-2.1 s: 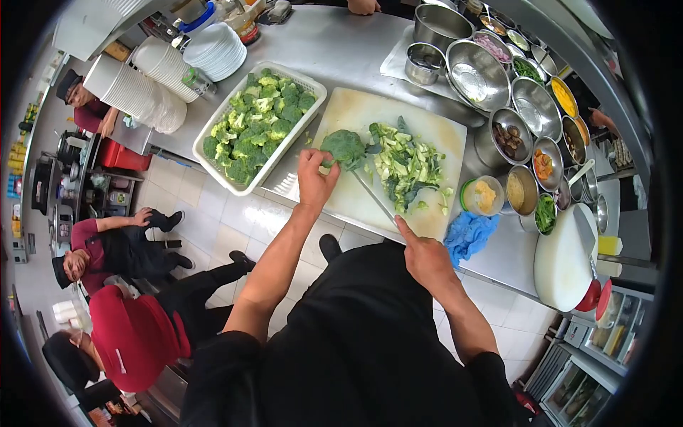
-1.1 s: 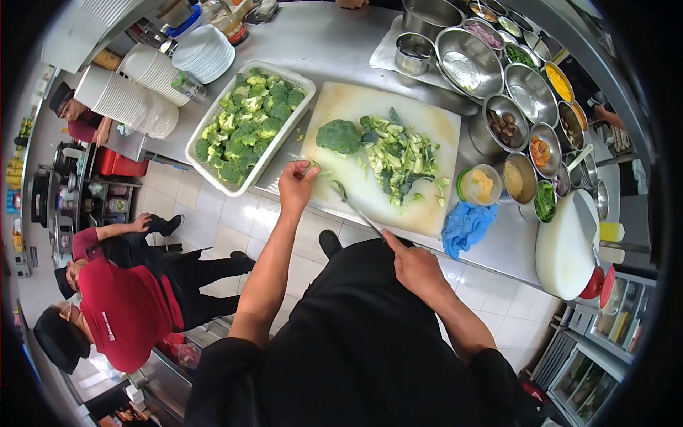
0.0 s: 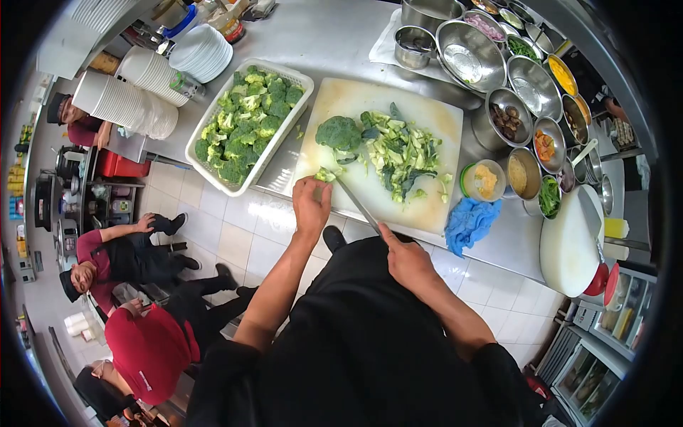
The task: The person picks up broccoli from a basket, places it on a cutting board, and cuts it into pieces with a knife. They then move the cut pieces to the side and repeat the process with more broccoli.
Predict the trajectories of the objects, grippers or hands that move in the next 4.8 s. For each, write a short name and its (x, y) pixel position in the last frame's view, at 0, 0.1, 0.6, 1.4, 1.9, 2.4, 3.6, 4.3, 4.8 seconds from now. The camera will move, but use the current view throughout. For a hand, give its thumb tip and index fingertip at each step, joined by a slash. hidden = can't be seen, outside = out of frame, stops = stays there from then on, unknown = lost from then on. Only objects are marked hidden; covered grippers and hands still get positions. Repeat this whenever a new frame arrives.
chef's knife with yellow handle: (367, 216) (367, 215) (367, 216) (371, 214) (369, 214) (382, 208) (381, 195) stops
broccoli head: (338, 133) (338, 133) (338, 133) (338, 133) (338, 133) (339, 133) (340, 126) (346, 123) (351, 120)
broccoli floret: (324, 176) (324, 175) (321, 177) (309, 170) (217, 161) hidden hidden hidden hidden
left hand: (329, 185)/(322, 183) (327, 184)/(320, 181) (324, 181)/(319, 169) (311, 176)/(305, 159) (221, 159)/(210, 153) (329, 139)/(321, 120) (333, 139)/(317, 120) unknown
right hand: (390, 251)/(382, 220) (391, 250)/(382, 220) (397, 259)/(385, 227) (399, 248)/(387, 216) (398, 245)/(386, 217) (401, 237)/(393, 213) (387, 220)/(379, 183) unknown

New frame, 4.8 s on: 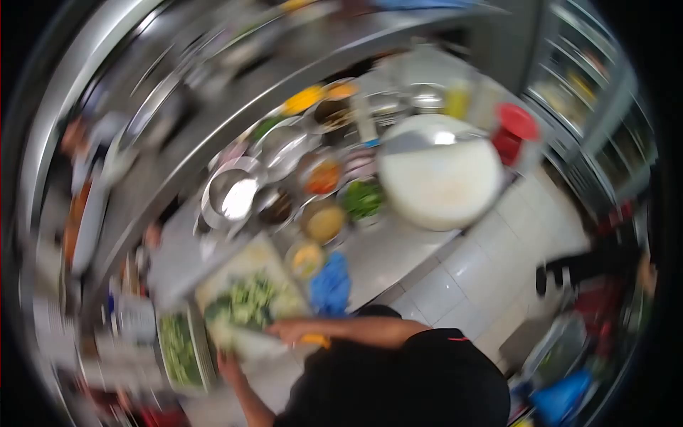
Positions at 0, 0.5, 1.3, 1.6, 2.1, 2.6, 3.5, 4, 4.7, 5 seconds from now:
chef's knife with yellow handle: (267, 335) (262, 348) (254, 346) (257, 342) (259, 342) (269, 343) (258, 350) (262, 350) (266, 354) (265, 345)
broccoli floret: hidden (232, 348) (232, 347) (231, 345) (237, 349) (216, 361) (233, 355) (237, 354) (170, 352) hidden
left hand: (229, 347)/(222, 341) (234, 349)/(233, 350) (234, 347)/(228, 346) (234, 346)/(228, 345) (233, 348)/(236, 353) (217, 363)/(207, 359) (237, 355)/(227, 350) (239, 354)/(236, 358) (174, 350)/(161, 344) (211, 319)/(199, 305)
right hand: (285, 341)/(267, 331) (283, 352)/(262, 341) (286, 349)/(262, 344) (283, 346)/(262, 340) (285, 345)/(264, 338) (289, 345)/(270, 336) (289, 352)/(266, 347) (283, 350)/(264, 344) stops

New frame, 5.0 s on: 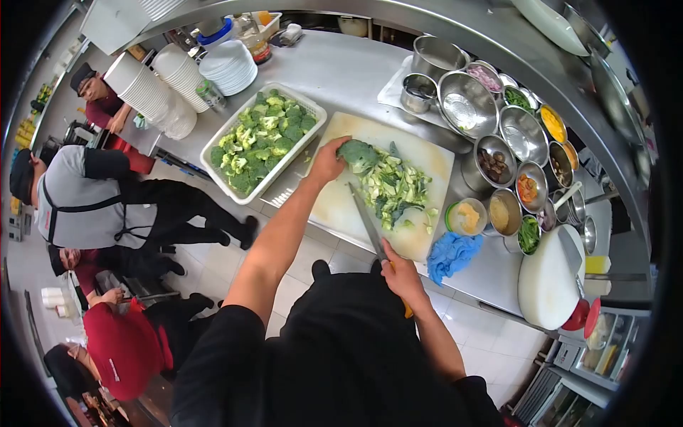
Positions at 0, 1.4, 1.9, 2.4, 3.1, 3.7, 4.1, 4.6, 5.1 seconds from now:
chef's knife with yellow handle: (374, 235) (365, 215) (364, 210) (369, 243) (364, 244) (365, 245) (376, 232) (396, 196) (399, 209)
broccoli head: (355, 154) (347, 148) (353, 141) (334, 154) stops
broccoli floret: hidden hidden hidden (328, 200) (330, 199) (283, 150) (334, 200) (349, 221) (277, 126)
left hand: (342, 154)/(350, 132) (348, 152)/(358, 139) (355, 147)/(361, 132) (334, 205)/(324, 190) (336, 206)/(324, 194) (278, 154)/(277, 136) (333, 206)/(333, 189) (350, 228)/(345, 210) (285, 129)/(281, 122)
right hand: (382, 262)/(381, 236) (370, 249)/(372, 217) (370, 243)/(370, 213) (381, 279)/(382, 250) (378, 270)/(376, 242) (383, 275)/(379, 250) (378, 262)/(390, 232) (373, 217)/(398, 191) (385, 236)/(408, 212)

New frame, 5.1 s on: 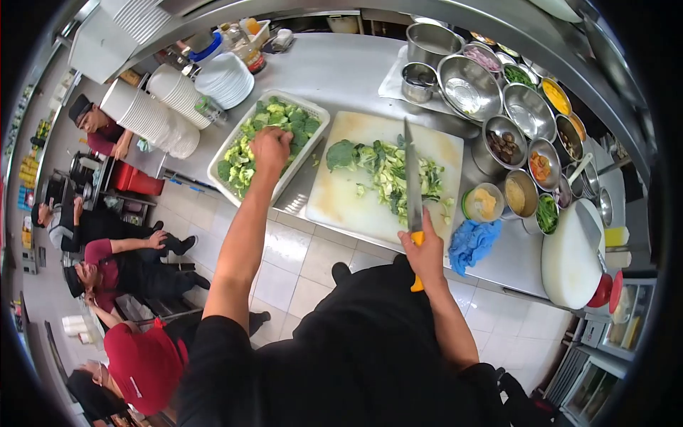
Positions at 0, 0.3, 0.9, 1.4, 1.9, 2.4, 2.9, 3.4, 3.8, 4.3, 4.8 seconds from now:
chef's knife with yellow handle: (414, 203) (372, 240) (397, 239) (382, 241) (375, 231) (380, 240) (381, 230) (374, 232) (382, 242) (383, 233) (393, 236)
broccoli floret: hidden hidden (356, 185) (342, 195) (339, 198) (337, 195) (337, 190) (337, 195) (323, 185) (324, 172) (337, 184)
left hand: (289, 135)/(284, 128) (363, 142)/(365, 137) (356, 190)/(349, 180) (351, 200)/(336, 191) (345, 199)/(333, 194) (338, 180)/(326, 200) (344, 179)/(327, 191) (345, 196)/(329, 196) (319, 187)/(321, 172) (321, 176)/(323, 164) (334, 187)/(335, 176)
right hand: (402, 232)/(424, 205) (387, 263)/(387, 243) (408, 266)/(409, 242) (401, 279)/(398, 251) (394, 265)/(387, 238) (399, 279)/(395, 251) (395, 262)/(387, 233) (390, 263)/(386, 238) (401, 268)/(396, 244) (402, 271)/(397, 242) (402, 265)/(402, 236)

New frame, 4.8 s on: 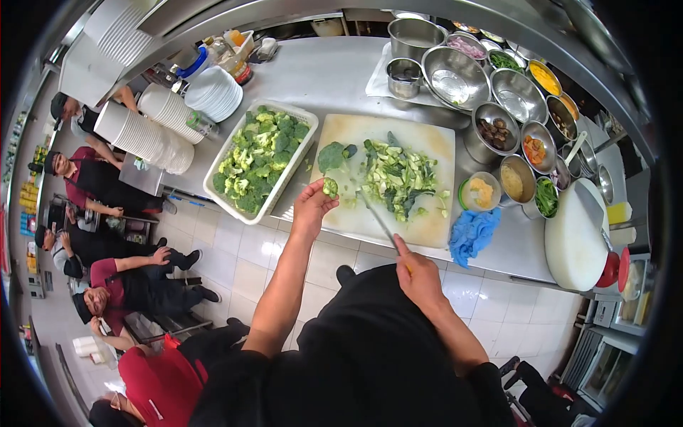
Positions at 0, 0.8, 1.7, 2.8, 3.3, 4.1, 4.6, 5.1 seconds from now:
chef's knife with yellow handle: (388, 234) (373, 237) (368, 215) (381, 225) (384, 246) (394, 237) (395, 240) (383, 245)
broccoli head: (332, 157) (333, 155) (329, 165) (330, 169) (329, 182) stops
left hand: (327, 190)/(328, 179) (340, 160)/(330, 140) (327, 168)/(334, 152) (334, 172)/(329, 158) (348, 216)/(338, 205) (338, 153)/(341, 148) (342, 216)/(341, 202) (335, 219)/(339, 208)
right hand: (401, 262)/(397, 233) (389, 258)/(384, 234) (387, 254)/(379, 224) (397, 251)/(393, 224) (406, 277)/(399, 249) (411, 260)/(405, 237) (411, 268)/(406, 241) (408, 273)/(399, 248)

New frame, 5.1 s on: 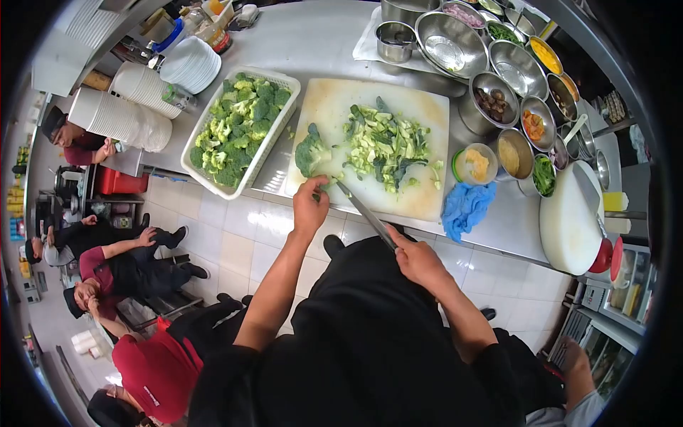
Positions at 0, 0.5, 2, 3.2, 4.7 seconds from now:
chef's knife with yellow handle: (372, 219) (371, 218) (362, 198) (387, 217) (372, 218)
small broccoli floret: (324, 186) (278, 162) hidden hidden hidden
broccoli floret: hidden hidden hidden (328, 185) (226, 137)
left hand: (320, 190)/(324, 178) (270, 164)/(278, 150) (318, 144)/(321, 128) (334, 190)/(325, 175) (241, 134)/(233, 130)
right hand: (399, 249)/(389, 221) (400, 247)/(391, 222) (384, 231)/(372, 201) (412, 255)/(405, 225) (400, 251)/(391, 226)

